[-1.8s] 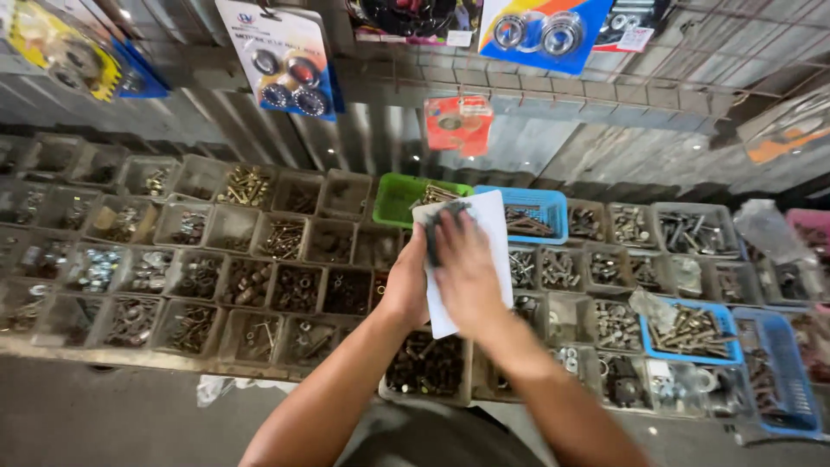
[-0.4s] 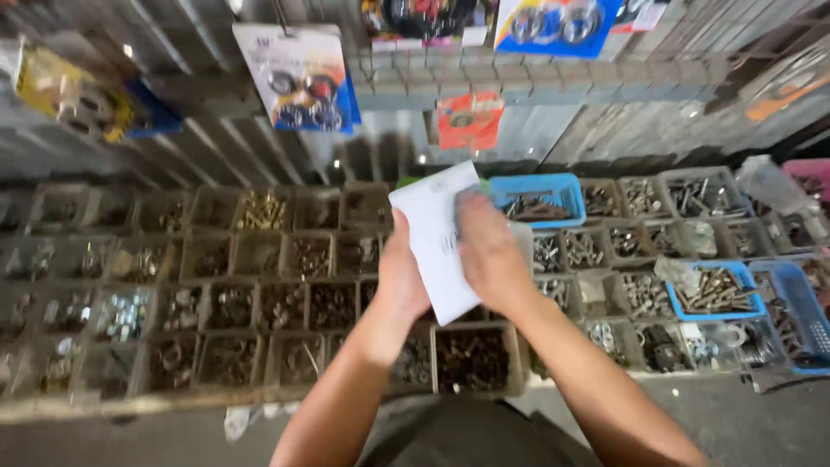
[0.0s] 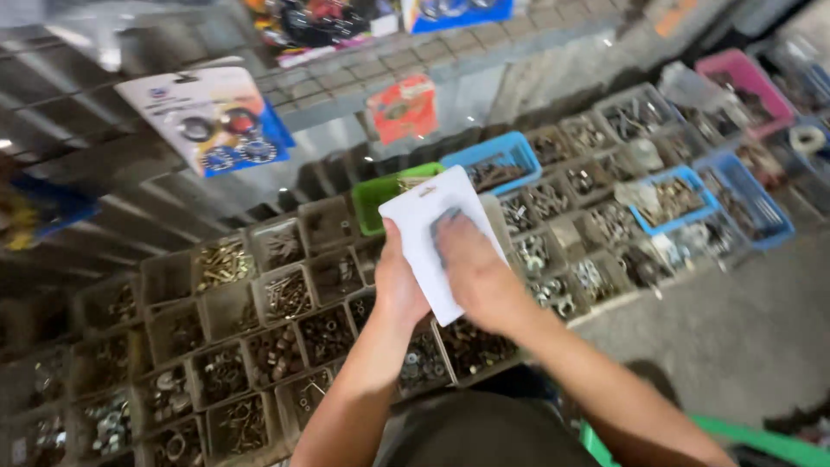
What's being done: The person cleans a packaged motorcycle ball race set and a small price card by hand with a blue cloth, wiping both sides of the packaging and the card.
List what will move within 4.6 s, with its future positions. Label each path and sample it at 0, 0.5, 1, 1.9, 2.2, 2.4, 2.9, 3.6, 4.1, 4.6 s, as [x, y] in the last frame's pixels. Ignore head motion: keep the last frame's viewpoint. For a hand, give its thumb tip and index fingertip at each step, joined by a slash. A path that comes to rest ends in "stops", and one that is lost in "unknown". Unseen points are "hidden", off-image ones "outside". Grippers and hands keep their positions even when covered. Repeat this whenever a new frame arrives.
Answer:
motorcycle ball race blister pack with white back marked 200: [441, 243] [468, 239] [486, 197] [516, 229] [460, 243] [466, 255] [445, 253] [462, 240] [467, 222] [473, 210]
blue cloth: [446, 231] [505, 189] [544, 202] [491, 196] [458, 205] [464, 177] [463, 197] [482, 254] [504, 247] [515, 269]
left hand: [392, 202]/[437, 200] [425, 198]/[466, 201] [425, 196]/[452, 185] [476, 227]/[493, 199] [399, 234]/[447, 210] [414, 234]/[456, 216] [392, 228]/[428, 215] [465, 210]/[433, 183] [407, 206]/[438, 186] [492, 222]/[438, 182]
right hand: [442, 261]/[434, 227] [496, 221]/[499, 187] [542, 215]/[547, 173] [493, 215]/[497, 166] [467, 222]/[449, 189] [461, 196]/[462, 166] [463, 216]/[464, 185] [488, 252]/[467, 216] [506, 265]/[492, 241] [504, 255]/[483, 255]

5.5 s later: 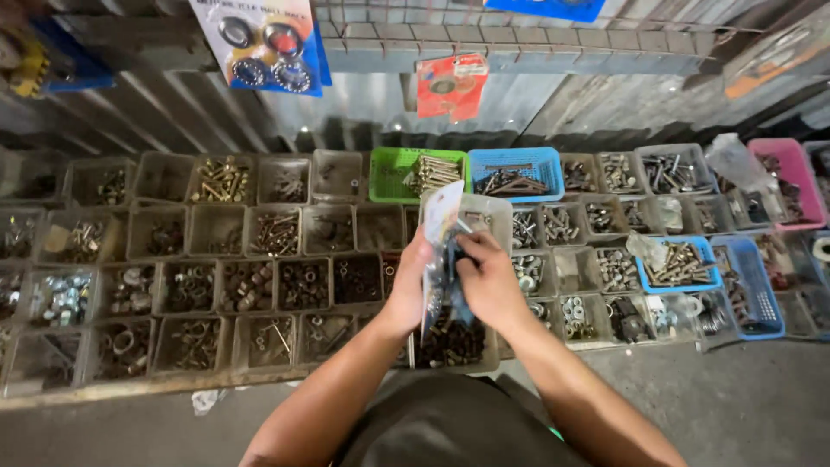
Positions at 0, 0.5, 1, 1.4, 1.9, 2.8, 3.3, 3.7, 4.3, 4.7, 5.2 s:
motorcycle ball race blister pack with white back marked 200: [438, 257] [386, 234] [396, 253] [438, 252] [486, 237] [454, 275] [403, 257] [365, 238] [367, 228] [388, 221] [416, 255]
blue cloth: [456, 270] [428, 283] [448, 295] [450, 251] [474, 248] [481, 250] [381, 264] [388, 267] [384, 270] [444, 258] [459, 272]
left hand: [419, 239]/[446, 210] [328, 214]/[377, 190] [347, 229]/[391, 208] [452, 275]/[397, 235] [460, 250]/[451, 215] [398, 246]/[453, 234] [356, 222]/[406, 213] [309, 197]/[364, 192] [320, 185]/[361, 180] [331, 168]/[353, 158] [347, 230]/[398, 205]
right hand: [460, 261]/[450, 238] [445, 289]/[423, 266] [458, 291]/[438, 279] [447, 277]/[442, 244] [482, 311]/[467, 255] [490, 238]/[465, 229] [407, 295]/[372, 285] [406, 303]/[377, 283] [404, 304]/[368, 284] [463, 281]/[436, 265] [474, 262]/[444, 257]

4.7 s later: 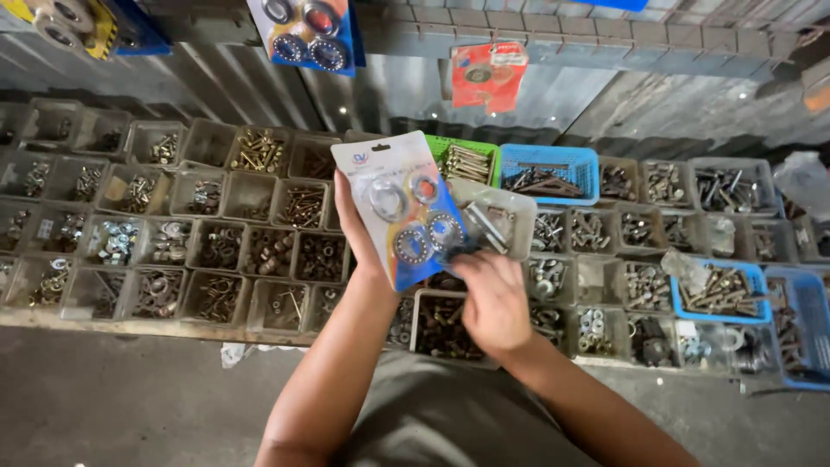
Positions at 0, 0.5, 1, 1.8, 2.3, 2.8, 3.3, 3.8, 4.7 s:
motorcycle ball race blister pack with white back marked 200: [405, 209] [431, 246] [436, 248] [434, 251] [435, 230] [456, 207] [464, 210] [440, 221] [449, 250]
blue cloth: [460, 253] [472, 268] [444, 241] [460, 191] [473, 243] [476, 312] [448, 225] [479, 263] [460, 258]
left hand: [351, 151]/[379, 145] [364, 214]/[419, 195] [380, 238]/[422, 203] [400, 195]/[446, 189] [379, 163]/[449, 171] [422, 187]/[450, 182] [381, 186]/[428, 186] [364, 210]/[435, 193] [391, 217]/[453, 216]
right hand: [477, 279]/[451, 259] [489, 261]/[459, 252] [448, 284]/[439, 231] [431, 217]/[455, 178] [463, 286]/[469, 253] [486, 296]/[479, 277] [427, 301]/[436, 234] [482, 220]/[482, 204] [457, 279]/[463, 220]

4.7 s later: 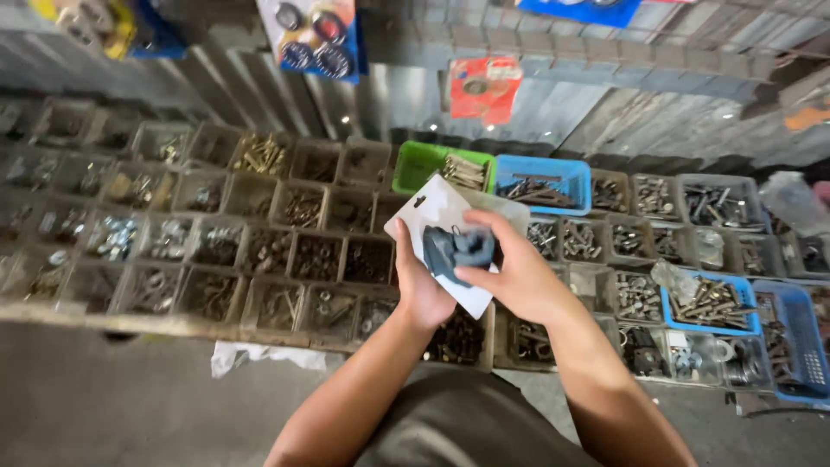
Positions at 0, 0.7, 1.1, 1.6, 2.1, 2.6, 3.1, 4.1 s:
motorcycle ball race blister pack with white back marked 200: [447, 244] [459, 231] [455, 246] [475, 253] [496, 261] [508, 259] [481, 252] [443, 220]
blue cloth: [458, 250] [476, 237] [478, 256] [520, 220] [505, 193] [494, 203] [480, 211] [521, 292]
left hand: [392, 208]/[453, 211] [388, 210]/[452, 211] [396, 210]/[461, 214] [412, 221]/[487, 217] [429, 208]/[492, 207] [415, 231]/[477, 222] [397, 222]/[455, 212] [411, 192]/[444, 198]
right hand: [454, 271]/[463, 213] [456, 289]/[465, 244] [476, 261]/[487, 236] [488, 270]/[505, 225] [504, 242]/[496, 186] [487, 268]/[481, 214] [468, 273]/[465, 228] [508, 290]/[513, 276]

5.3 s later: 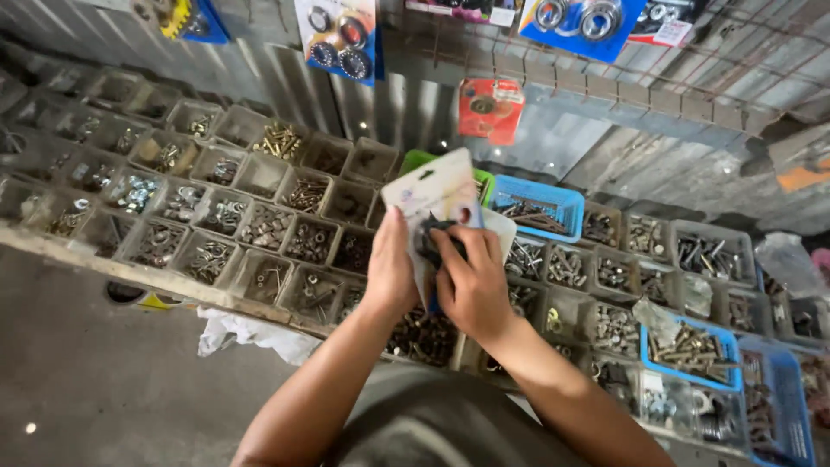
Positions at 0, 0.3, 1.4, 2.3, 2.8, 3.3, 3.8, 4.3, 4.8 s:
motorcycle ball race blister pack with white back marked 200: [438, 223] [452, 225] [387, 202] [370, 169] [385, 206] [433, 217] [447, 220] [432, 228] [404, 210]
blue cloth: [438, 241] [452, 254] [425, 253] [388, 275] [434, 241] [462, 277] [429, 244] [398, 200] [412, 155]
left hand: [405, 205]/[417, 191] [427, 221]/[436, 195] [363, 220]/[379, 187] [346, 182]/[355, 149] [346, 190]/[365, 174] [407, 224]/[424, 215] [412, 217]/[428, 206] [391, 207]/[417, 206] [365, 190]/[395, 189]
right hand: [444, 256]/[431, 227] [459, 269]/[444, 240] [433, 245]/[426, 215] [392, 260]/[387, 238] [440, 259]/[425, 232] [475, 267]/[471, 258] [424, 263]/[421, 233] [412, 211]/[410, 174] [418, 196]/[397, 158]

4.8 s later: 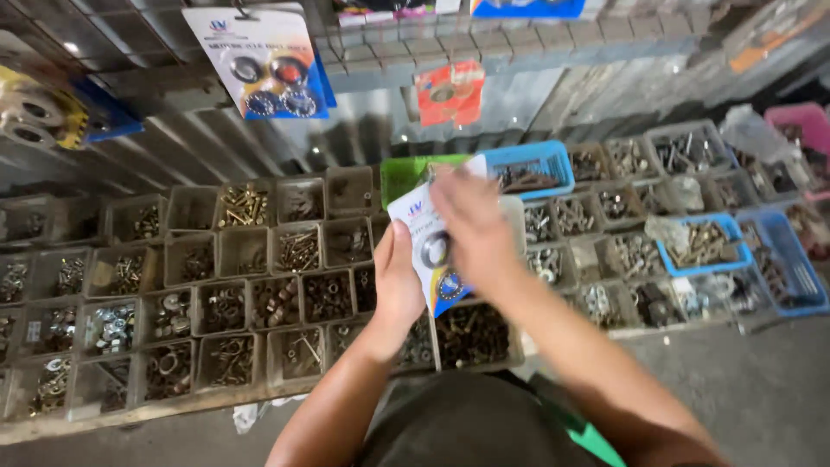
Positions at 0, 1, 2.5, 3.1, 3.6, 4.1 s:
motorcycle ball race blister pack with white back marked 200: [444, 235] [472, 264] [429, 268] [426, 256] [483, 240] [491, 236]
blue cloth: [441, 179] [435, 298] [465, 282] [490, 280] [513, 231] [464, 248]
left hand: [397, 230]/[425, 217] [410, 240]/[457, 223] [358, 258]/[398, 230] [369, 237]/[393, 231] [439, 242]/[453, 227] [435, 249]/[456, 240]
right hand: [458, 217]/[429, 188] [442, 319]/[427, 287] [471, 314]/[453, 285] [491, 279]/[471, 265] [513, 230]/[518, 200] [467, 255]/[458, 223]

